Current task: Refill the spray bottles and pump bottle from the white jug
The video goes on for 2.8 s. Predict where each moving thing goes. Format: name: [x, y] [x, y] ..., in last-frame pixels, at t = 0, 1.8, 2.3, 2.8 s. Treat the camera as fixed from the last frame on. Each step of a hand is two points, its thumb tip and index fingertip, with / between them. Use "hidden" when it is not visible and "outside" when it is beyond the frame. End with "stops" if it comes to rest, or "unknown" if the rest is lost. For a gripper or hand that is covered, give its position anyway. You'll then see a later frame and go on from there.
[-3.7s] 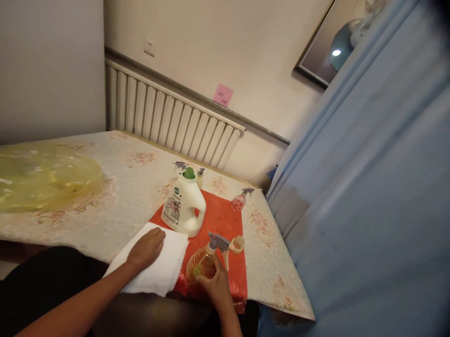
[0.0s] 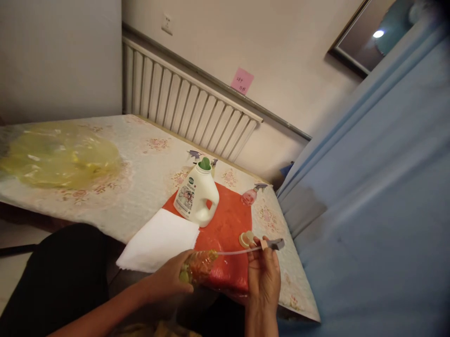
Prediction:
gray trigger spray head with tube: [271, 245] hidden hidden [202, 215]
white jug with green spout: [197, 196] [191, 189] [190, 189] [183, 183]
right hand: [265, 243]/[264, 239] [206, 209]/[209, 204] [203, 202]/[205, 206] [200, 192]/[204, 195]

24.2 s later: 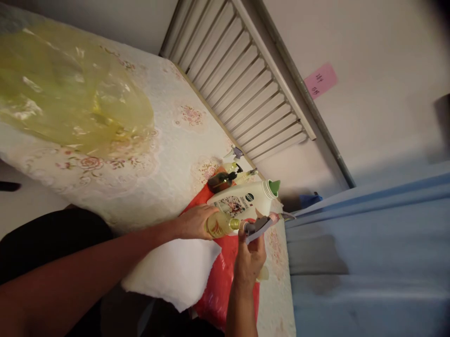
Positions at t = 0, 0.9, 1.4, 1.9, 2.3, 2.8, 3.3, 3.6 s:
yellow transparent spray bottle: [219, 224] [221, 243] [235, 271] [255, 313] [259, 332] [257, 334] [257, 336] outside
gray trigger spray head with tube: [257, 228] [261, 244] [277, 270] [307, 302] [317, 313] [319, 321] [314, 316] [319, 319]
left hand: [215, 238]/[221, 219] [214, 261]/[227, 231] [227, 295]/[238, 256] outside/[256, 293] outside/[261, 306] outside/[260, 307] outside/[260, 311] outside/[262, 315]
right hand: [242, 226]/[249, 218] [244, 245]/[248, 234] [261, 275]/[260, 262] [296, 315]/[286, 291] outside/[297, 310] outside/[296, 311] outside/[293, 310] outside/[297, 318]

